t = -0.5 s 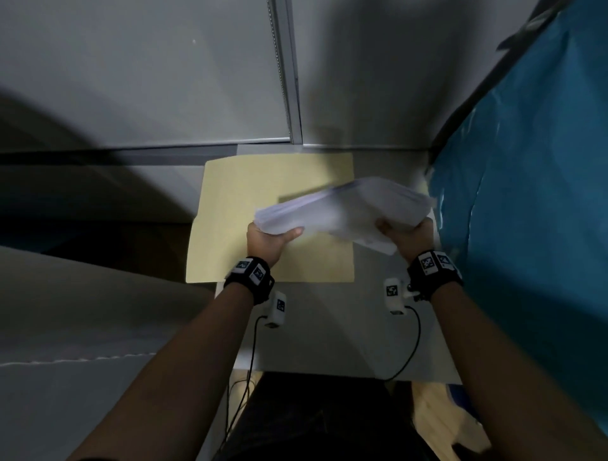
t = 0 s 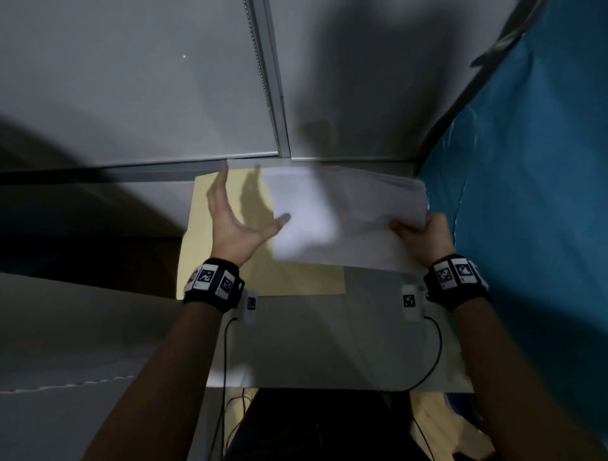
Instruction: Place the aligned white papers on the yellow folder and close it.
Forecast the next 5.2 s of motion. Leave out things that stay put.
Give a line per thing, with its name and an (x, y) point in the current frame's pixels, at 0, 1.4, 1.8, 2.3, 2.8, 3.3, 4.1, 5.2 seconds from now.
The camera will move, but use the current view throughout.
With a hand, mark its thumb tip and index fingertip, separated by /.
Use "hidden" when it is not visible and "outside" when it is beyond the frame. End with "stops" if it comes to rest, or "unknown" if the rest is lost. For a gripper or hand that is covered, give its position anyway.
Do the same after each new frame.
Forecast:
stack of white papers: (347, 219) (341, 198) (362, 193) (368, 232) (358, 269) (360, 270) (388, 227) (304, 196)
yellow folder: (263, 231) (263, 231) (268, 236) (314, 269) (314, 275) (313, 275) (346, 269) (264, 226)
left hand: (288, 219)/(235, 169) (314, 243)/(300, 235) (290, 272)/(264, 235) (283, 284)/(272, 248) (290, 289)/(277, 250) (276, 287)/(225, 271) (326, 292)/(302, 261) (258, 263)/(231, 238)
right hand: (394, 224)/(398, 225) (351, 226)/(357, 225) (385, 215)/(395, 202) (387, 248)/(397, 237) (373, 277)/(386, 262) (382, 284)/(416, 268) (408, 241)/(390, 255) (298, 251)/(304, 242)

